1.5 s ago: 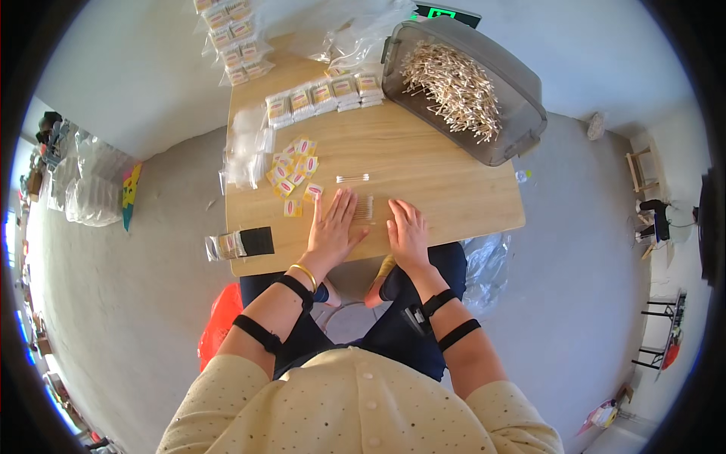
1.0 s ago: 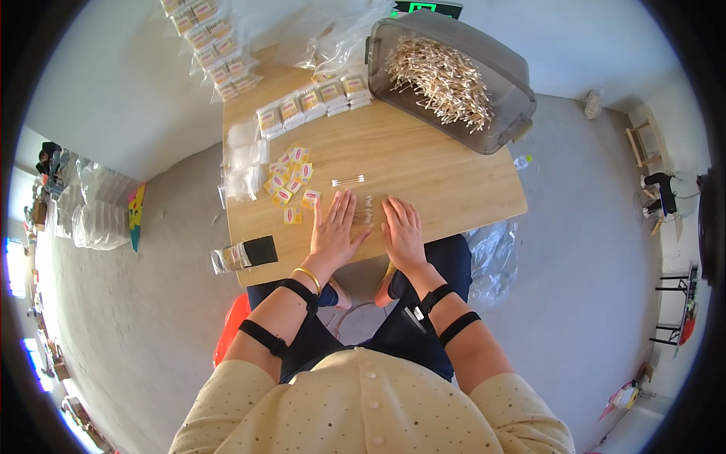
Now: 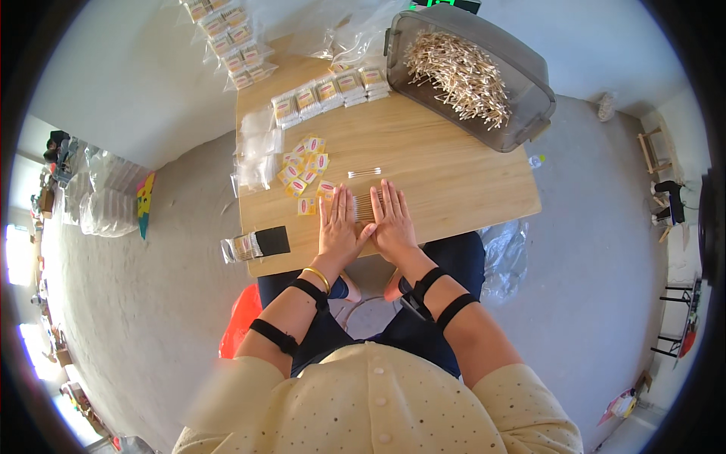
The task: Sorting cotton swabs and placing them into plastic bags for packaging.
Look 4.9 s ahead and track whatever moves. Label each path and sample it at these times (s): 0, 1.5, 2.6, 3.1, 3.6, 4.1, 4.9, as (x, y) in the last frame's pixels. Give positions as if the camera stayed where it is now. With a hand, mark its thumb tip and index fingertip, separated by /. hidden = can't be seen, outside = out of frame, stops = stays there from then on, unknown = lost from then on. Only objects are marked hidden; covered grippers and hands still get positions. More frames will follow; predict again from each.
single cotton swab: hidden hidden (351, 223) (328, 280) (239, 328) hidden hidden
left hand: (374, 225)/(347, 191) (351, 236)/(346, 208) (348, 231)/(343, 224) (317, 273)/(317, 271) (230, 332)/(226, 326) (251, 344)/(247, 336) (339, 236)/(340, 228)
right hand: (367, 223)/(375, 188) (371, 201)/(372, 199) (355, 226)/(358, 221) (336, 284)/(339, 278) (338, 310)/(337, 301) (389, 256)/(388, 250) (382, 234)/(369, 217)

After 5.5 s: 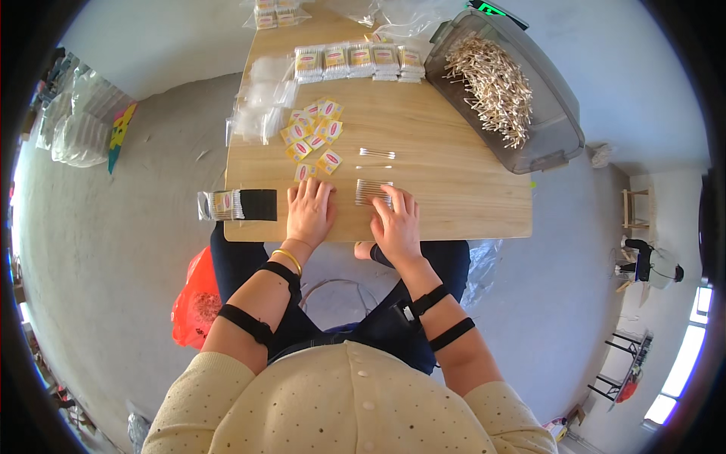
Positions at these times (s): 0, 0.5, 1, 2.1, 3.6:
left hand: (329, 203)/(331, 190) (329, 203)/(332, 191) (329, 201)/(332, 191) (329, 201)/(331, 192) (334, 229)/(328, 200)
right hand: (378, 219)/(375, 202) (378, 210)/(377, 197) (379, 200)/(375, 191) (386, 163)/(381, 159) (362, 211)/(385, 174)

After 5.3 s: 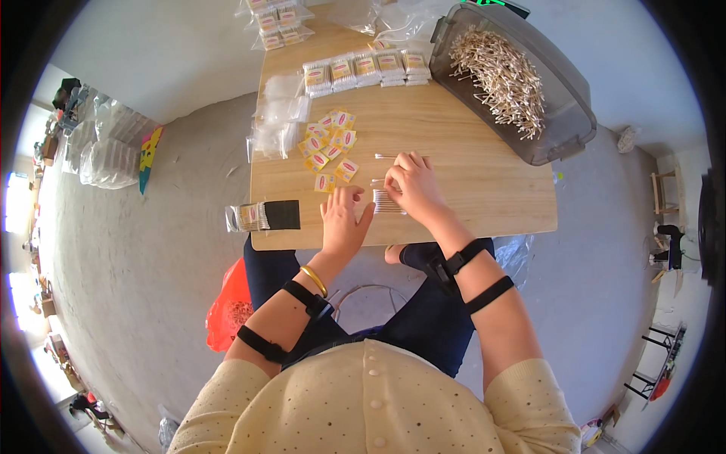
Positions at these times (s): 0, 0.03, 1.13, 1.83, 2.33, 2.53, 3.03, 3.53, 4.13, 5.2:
single cotton swab: (388, 188) (387, 189) (281, 257) hidden hidden hidden hidden hidden hidden hidden
left hand: (375, 209)/(368, 189) (372, 206)/(365, 189) (258, 268)/(257, 264) (247, 269)/(245, 267) (309, 247)/(308, 245) (326, 249)/(325, 239) (394, 224)/(370, 183) (363, 238)/(356, 204) (379, 235)/(379, 205) (341, 255)/(339, 251)
right hand: (390, 187)/(392, 187) (388, 189)/(391, 189) (385, 242)/(385, 228) (409, 173)/(409, 166) (396, 180)/(397, 178) (399, 198)/(403, 180) (383, 217)/(401, 178) (381, 213)/(399, 178) (395, 198)/(397, 197) (363, 258)/(368, 256)

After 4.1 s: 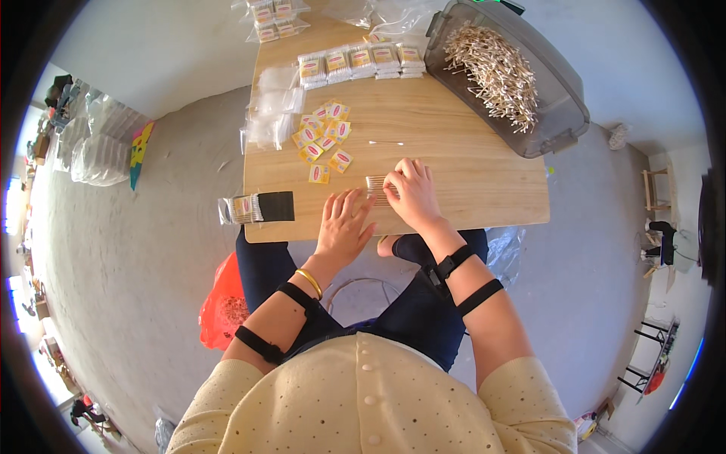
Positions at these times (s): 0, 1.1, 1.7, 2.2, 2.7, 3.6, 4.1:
single cotton swab: hidden (350, 240) (387, 199) hidden hidden hidden hidden
left hand: (373, 226)/(374, 196) (337, 246)/(334, 242) (339, 255)/(334, 239) (342, 251)/(338, 239) (347, 246)/(343, 236) (343, 242)/(339, 232) (336, 230)/(325, 218)
right hand: (390, 190)/(392, 189) (359, 248)/(364, 246) (390, 205)/(392, 204) (388, 189)/(390, 186) (386, 186)/(389, 184) (391, 186)/(392, 184) (387, 211)/(384, 206)

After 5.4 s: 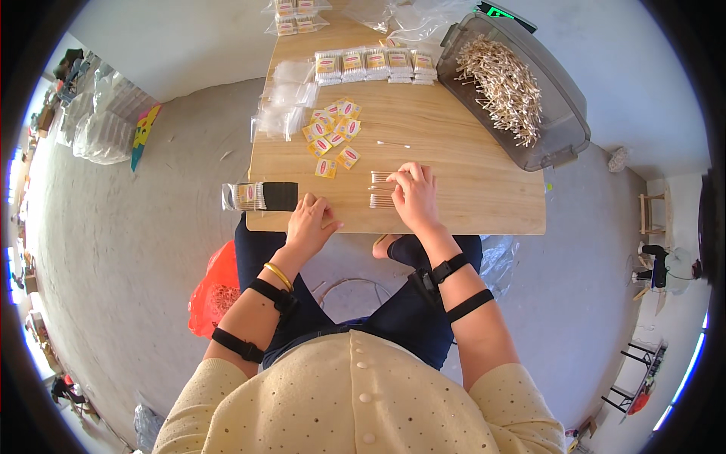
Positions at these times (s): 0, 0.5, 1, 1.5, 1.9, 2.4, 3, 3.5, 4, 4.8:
row of aligned cotton swabs: (385, 191) (384, 190) (384, 193) (386, 195) (383, 195) (312, 209) (282, 197) (267, 196) (259, 197) hidden
left hand: (338, 226)/(327, 214) (338, 226)/(327, 214) (340, 224)/(328, 213) (388, 213)/(363, 172) (383, 210)/(362, 175) (216, 201)/(220, 197) (239, 179)/(251, 192) (237, 177)/(250, 191) (239, 176)/(242, 193) (365, 211)/(374, 191)
right hand: (397, 189)/(391, 184) (396, 184)/(390, 179) (397, 183)/(389, 177) (385, 213)/(406, 175) (381, 208)/(397, 175) (316, 222)/(322, 187) (287, 209)/(295, 174) (269, 214)/(280, 174) (263, 223)/(278, 177) (454, 186)/(463, 171)

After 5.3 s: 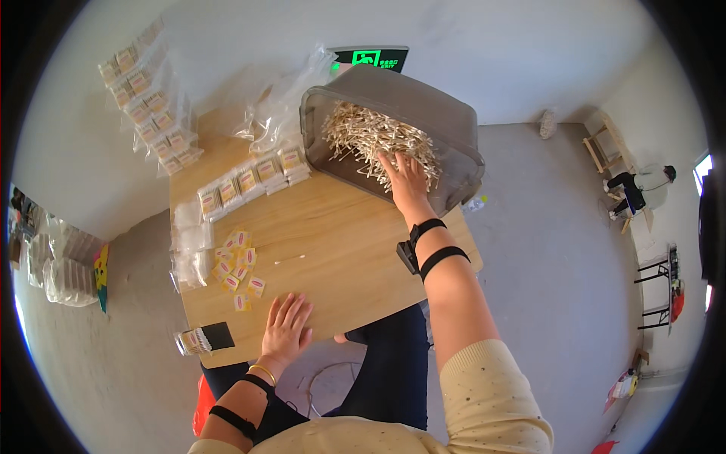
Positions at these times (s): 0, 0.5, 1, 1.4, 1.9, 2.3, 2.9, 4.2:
handful of loose cotton swabs: (395, 161) (382, 168) (340, 235) (333, 239) stops
single cotton swab: hidden hidden (283, 253) (283, 253) (249, 286) (260, 282) hidden hidden
left hand: (308, 331)/(310, 305) (308, 332)/(310, 307) (311, 328)/(310, 303) (280, 311)/(278, 295) (244, 287)/(246, 280) (263, 291)/(260, 287) (306, 299)/(294, 267) (315, 312)/(307, 281)
right hand: (398, 175)/(379, 151) (379, 179)/(372, 168) (316, 282)/(306, 272) (356, 292)/(353, 277) (301, 271)/(308, 262) (307, 267)/(311, 264) (332, 275)/(324, 264) (326, 276)/(323, 270)

